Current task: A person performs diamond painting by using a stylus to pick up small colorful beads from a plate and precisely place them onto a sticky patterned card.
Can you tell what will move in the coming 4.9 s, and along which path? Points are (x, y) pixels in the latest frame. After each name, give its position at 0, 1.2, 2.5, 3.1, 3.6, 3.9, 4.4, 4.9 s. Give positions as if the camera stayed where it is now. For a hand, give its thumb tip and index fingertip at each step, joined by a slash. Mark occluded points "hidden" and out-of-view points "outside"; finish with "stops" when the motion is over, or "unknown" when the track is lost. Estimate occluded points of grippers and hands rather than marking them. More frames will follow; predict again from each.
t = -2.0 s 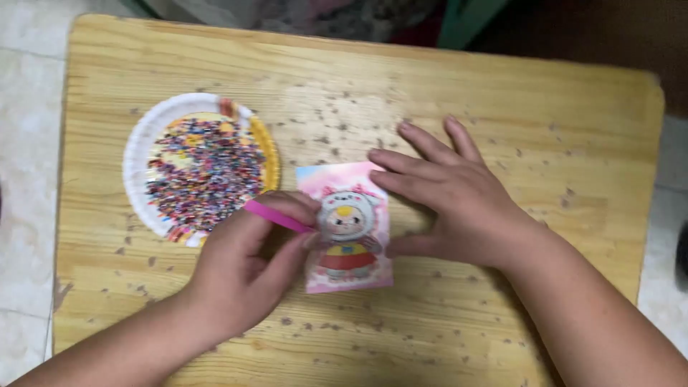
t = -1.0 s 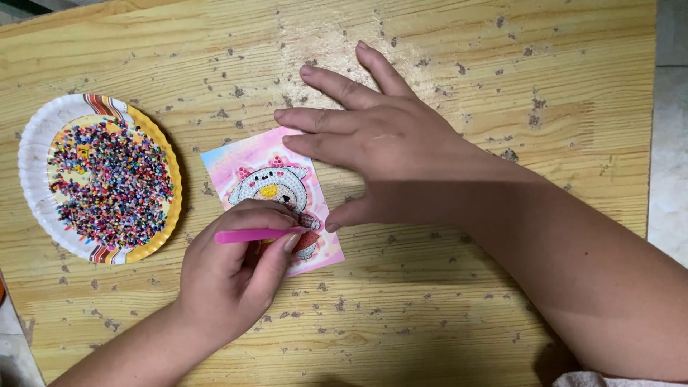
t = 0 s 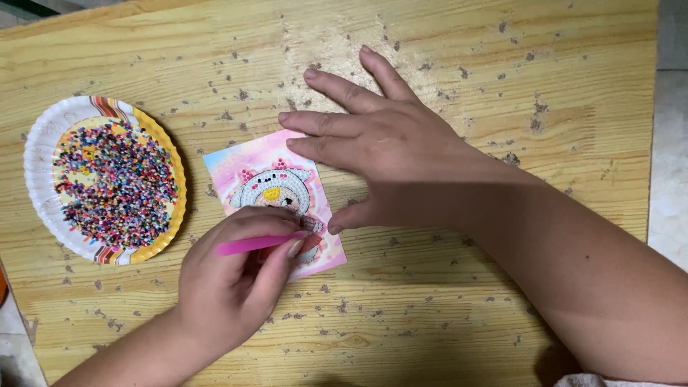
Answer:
pink diamond painting stylus: (263, 242) (10, 222) (53, 197) (77, 200) (73, 199) (16, 194) (70, 204) (59, 203)
left hand: (294, 243)/(294, 229) (34, 212)/(61, 214) (81, 199)/(89, 187) (111, 206)/(106, 189) (99, 207)/(114, 206) (49, 195)/(58, 189) (114, 217)/(103, 205) (105, 210)/(91, 207)
right hand: (331, 232)/(291, 146) (328, 226)/(282, 142) (342, 226)/(282, 144) (344, 227)/(281, 142) stops

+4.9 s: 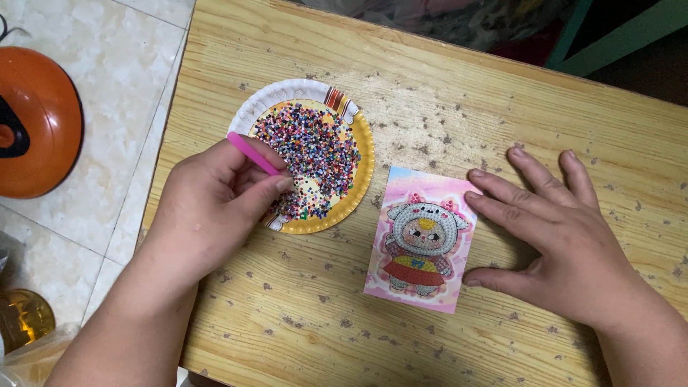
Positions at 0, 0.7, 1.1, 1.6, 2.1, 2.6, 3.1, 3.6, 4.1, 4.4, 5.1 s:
pink diamond painting stylus: (260, 160) (264, 159) (268, 163) (273, 169) (279, 174) (384, 260) (434, 279) (433, 279) (433, 276) (428, 277) (214, 138)
left hand: (288, 181)/(281, 175) (293, 179)/(285, 169) (297, 183)/(288, 178) (301, 190)/(294, 184) (303, 195)/(298, 189) (411, 281)/(412, 266) (454, 292)/(454, 276) (453, 292)/(454, 276) (451, 288)/(453, 274) (450, 290)/(449, 273) (246, 148)/(247, 142)

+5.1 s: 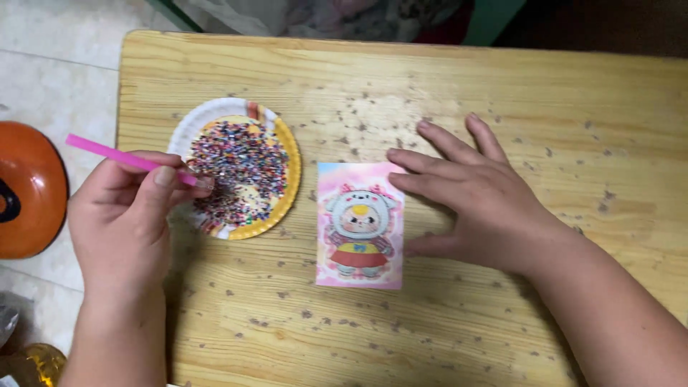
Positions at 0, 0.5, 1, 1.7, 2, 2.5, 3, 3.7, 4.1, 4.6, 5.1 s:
pink diamond painting stylus: (138, 161) (191, 174) (216, 183) (212, 183) (203, 182) (218, 186) (220, 186) stops
left hand: (171, 165)/(173, 160) (222, 188)/(220, 178) (245, 192)/(240, 188) (241, 190)/(237, 186) (237, 191)/(232, 184) (247, 194)/(240, 189) (249, 197)/(243, 195) stops

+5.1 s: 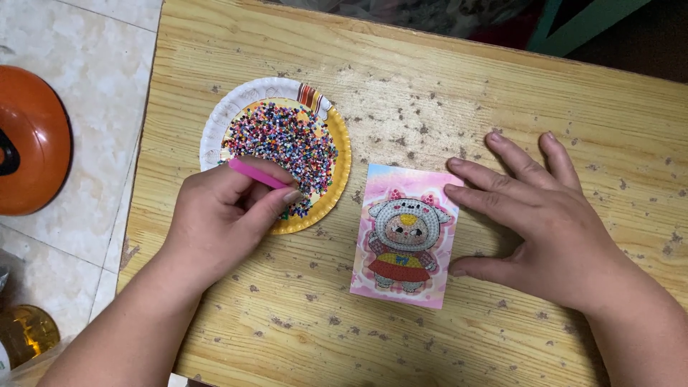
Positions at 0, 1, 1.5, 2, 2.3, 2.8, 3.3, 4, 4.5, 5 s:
pink diamond painting stylus: (264, 178) (312, 232) (415, 284) (417, 283) (416, 281) (224, 179) (255, 162) (270, 173) (272, 172) (266, 170)
left hand: (294, 192)/(287, 188) (348, 245)/(341, 232) (442, 289)/(440, 277) (442, 288)/(444, 275) (443, 288)/(443, 276) (281, 175)/(266, 161) (282, 172)/(283, 162) (301, 184)/(295, 172) (301, 181)/(296, 172) (295, 179)/(296, 172)

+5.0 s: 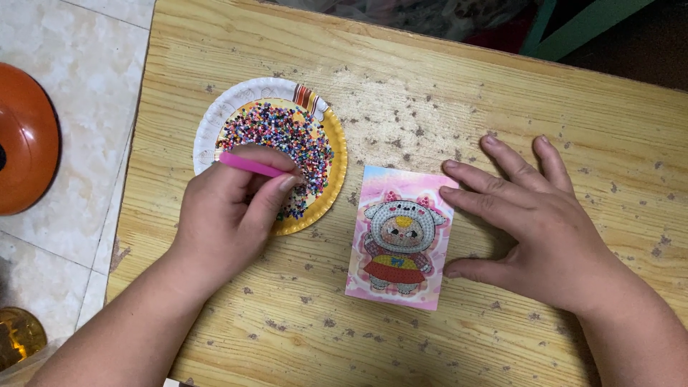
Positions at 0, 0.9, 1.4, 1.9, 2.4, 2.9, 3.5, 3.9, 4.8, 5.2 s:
pink diamond painting stylus: (261, 169) (275, 177) (275, 179) (272, 177) (273, 177) (293, 216) (394, 294) (395, 291) (396, 291) (268, 206)
left hand: (290, 178)/(292, 171) (302, 184)/(301, 174) (303, 186)/(299, 175) (302, 185)/(298, 174) (301, 183)/(297, 175) (327, 225)/(331, 215) (417, 289)/(434, 286) (419, 288)/(434, 283) (421, 288)/(437, 284) (306, 202)/(312, 197)

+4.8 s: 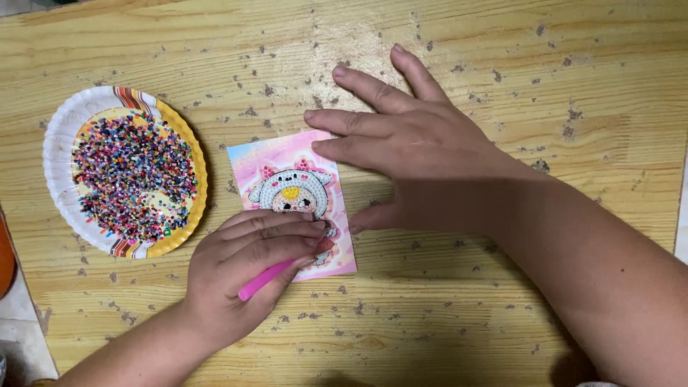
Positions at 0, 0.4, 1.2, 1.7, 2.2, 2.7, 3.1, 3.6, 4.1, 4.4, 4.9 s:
pink diamond painting stylus: (275, 270) (77, 233) (99, 166) (116, 168) (110, 167) (137, 176) (169, 214) (289, 254) (297, 248) (299, 250) (201, 189)
left hand: (307, 257)/(321, 247) (129, 212)/(139, 204) (144, 172)/(138, 162) (157, 172)/(148, 167) (156, 176)/(148, 168) (166, 187)/(164, 190) (219, 225)/(209, 218) (326, 253)/(318, 238) (331, 248)/(320, 235) (334, 248)/(323, 236) (231, 213)/(236, 204)

